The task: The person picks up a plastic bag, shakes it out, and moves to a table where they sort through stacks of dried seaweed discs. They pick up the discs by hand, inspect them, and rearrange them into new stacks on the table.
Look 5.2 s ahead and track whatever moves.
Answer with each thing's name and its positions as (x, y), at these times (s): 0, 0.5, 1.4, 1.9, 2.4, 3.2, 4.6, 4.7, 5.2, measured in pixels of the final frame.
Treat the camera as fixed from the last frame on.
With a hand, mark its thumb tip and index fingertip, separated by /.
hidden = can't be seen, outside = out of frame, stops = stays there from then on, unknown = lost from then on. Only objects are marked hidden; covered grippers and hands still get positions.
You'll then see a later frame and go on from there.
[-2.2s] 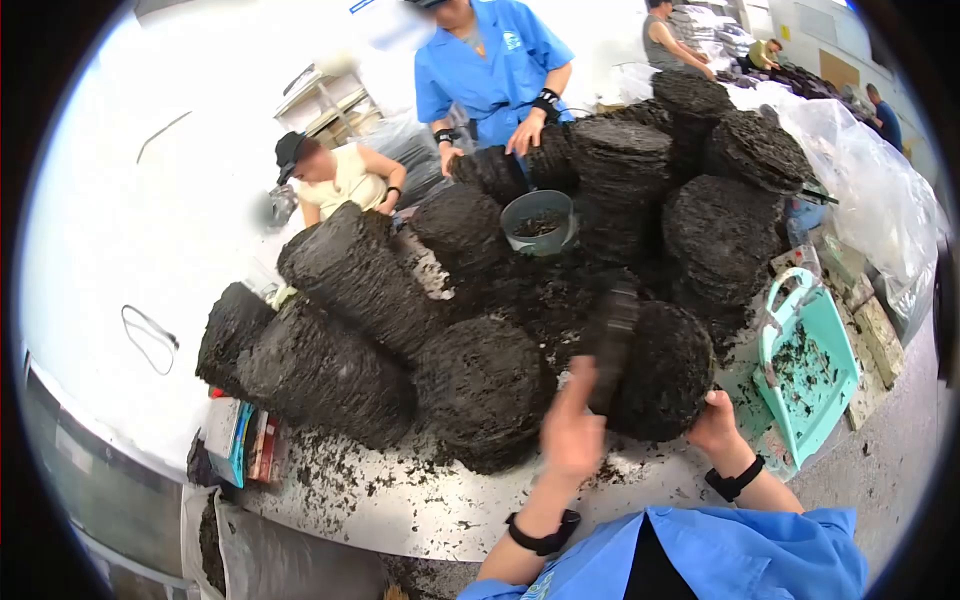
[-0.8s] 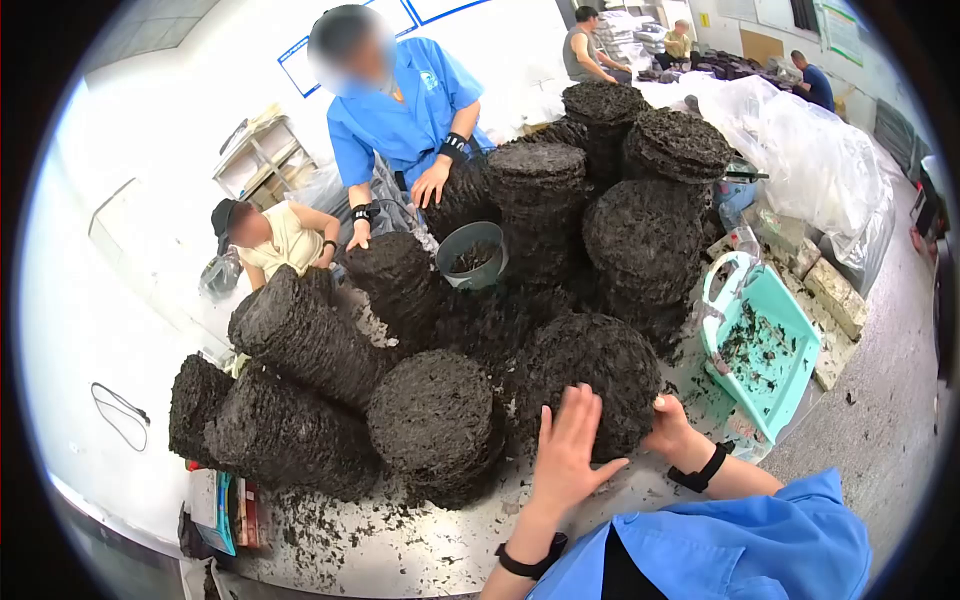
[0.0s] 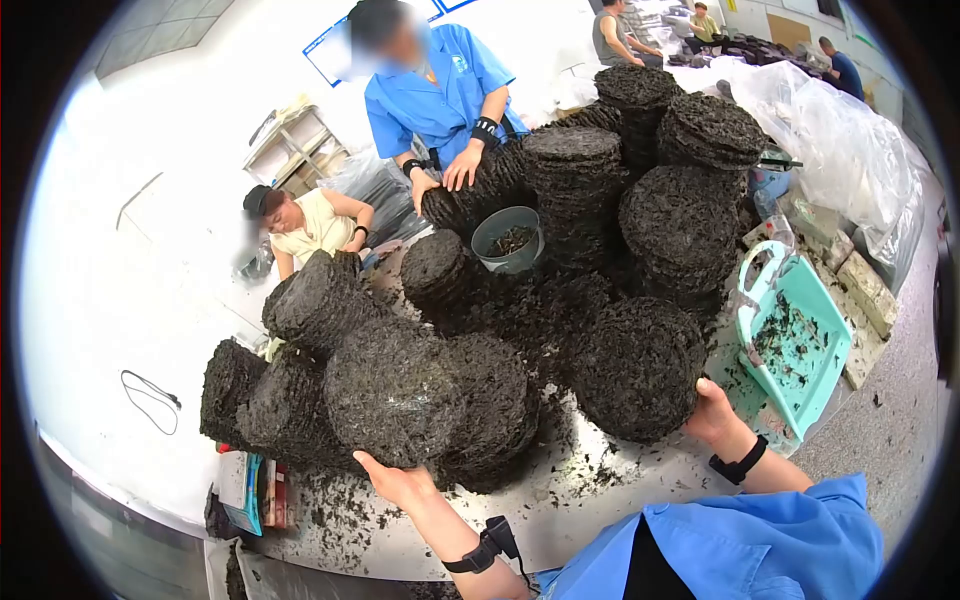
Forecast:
thin bunch of dried seaweed discs: (639, 369) (618, 415) (618, 415) (618, 415) (618, 415) (633, 394) (638, 333) (639, 335) (635, 347)
dried seaweed disc: (394, 391) (404, 407) (426, 435) (429, 434) (447, 407) (460, 401) hidden hidden hidden
dried seaweed disc: hidden hidden hidden hidden hidden hidden (493, 338) (436, 360) (444, 385)
left hand: (351, 450)/(363, 429) (393, 462)/(398, 436) (410, 475)/(413, 449) (407, 478)/(417, 450) (392, 453)/(399, 432) (654, 457)/(626, 408) (477, 411)/(466, 386) (405, 422)/(390, 401) (667, 417)/(650, 368)
right hand: (698, 384)/(664, 365) (663, 363)/(661, 337) (482, 377)/(484, 374) (485, 388)/(488, 382) (781, 316)/(781, 316) (675, 389)/(647, 376) (695, 361)/(666, 331) (699, 359)/(668, 333) (683, 401)/(657, 344)

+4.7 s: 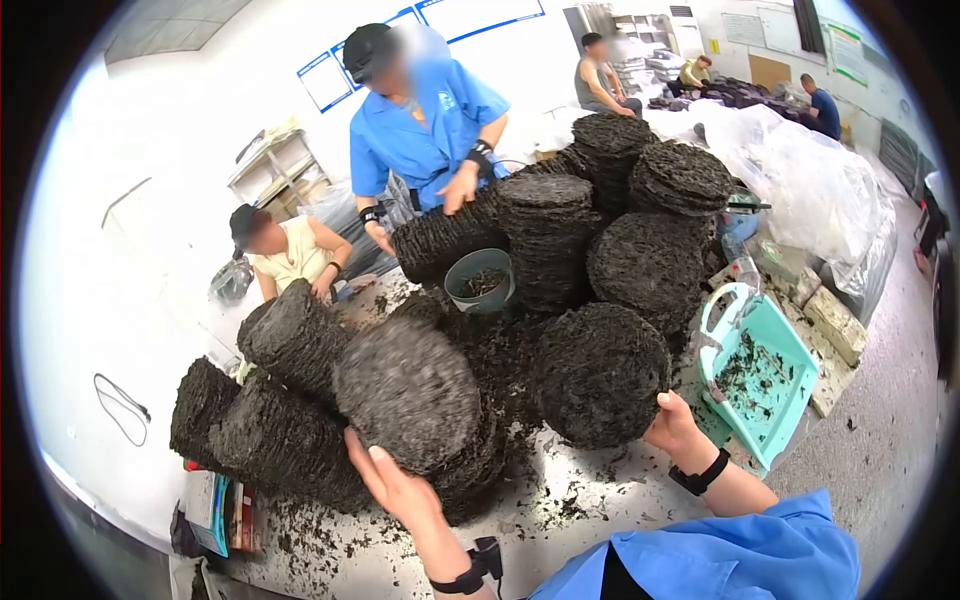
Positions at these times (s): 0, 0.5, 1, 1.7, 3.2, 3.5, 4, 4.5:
stack of dried seaweed discs: (447, 453) (447, 453) (447, 453) (450, 445) (522, 454) (509, 473) (386, 359) (405, 308)
dried seaweed disc: (406, 394) (414, 418) hidden hidden hidden hidden hidden hidden
dried seaweed disc: hidden (592, 385) (404, 396) hidden hidden hidden hidden hidden
left hand: (377, 450)/(362, 430) (628, 451)/(610, 406) (345, 455)/(336, 428) (392, 492)/(407, 483) (418, 505)/(430, 483) (463, 527)/(454, 508) (392, 432)/(321, 378) (424, 323)/(400, 286)
right hand: (658, 397)/(629, 373) (642, 435)/(619, 383) (644, 392)/(638, 367) (518, 476)/(475, 454) (630, 415)/(598, 399) (589, 469)/(591, 421) (474, 356)/(474, 339) (460, 339)/(458, 340)

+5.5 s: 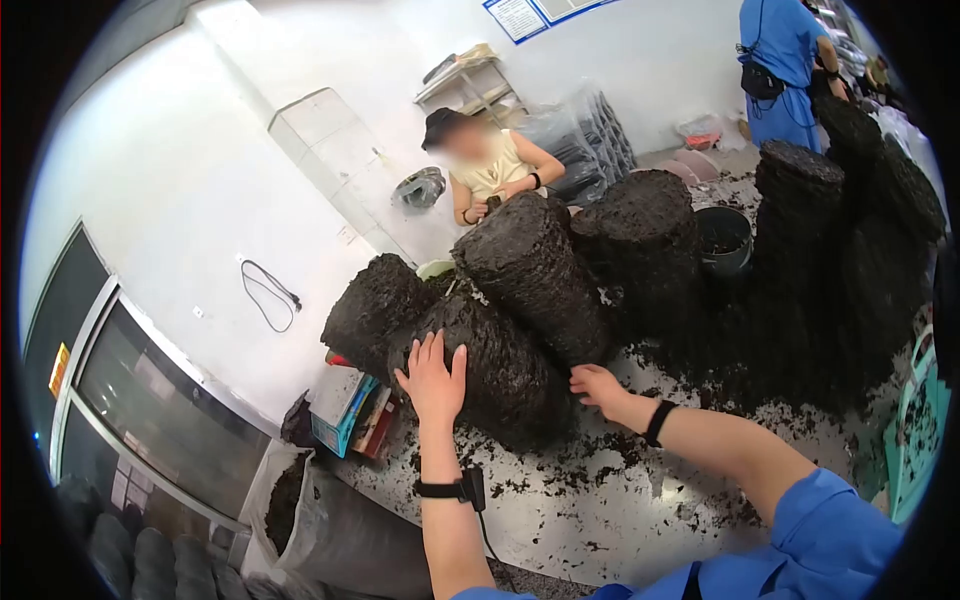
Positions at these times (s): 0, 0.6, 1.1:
tall stack of dried seaweed discs: (483, 367) (462, 383) (746, 421)
left hand: (462, 349)/(437, 333) (469, 437)/(423, 395) (781, 455)/(764, 382)
right hand: (573, 371)/(570, 373) (552, 374)/(545, 376) (814, 441)/(785, 430)

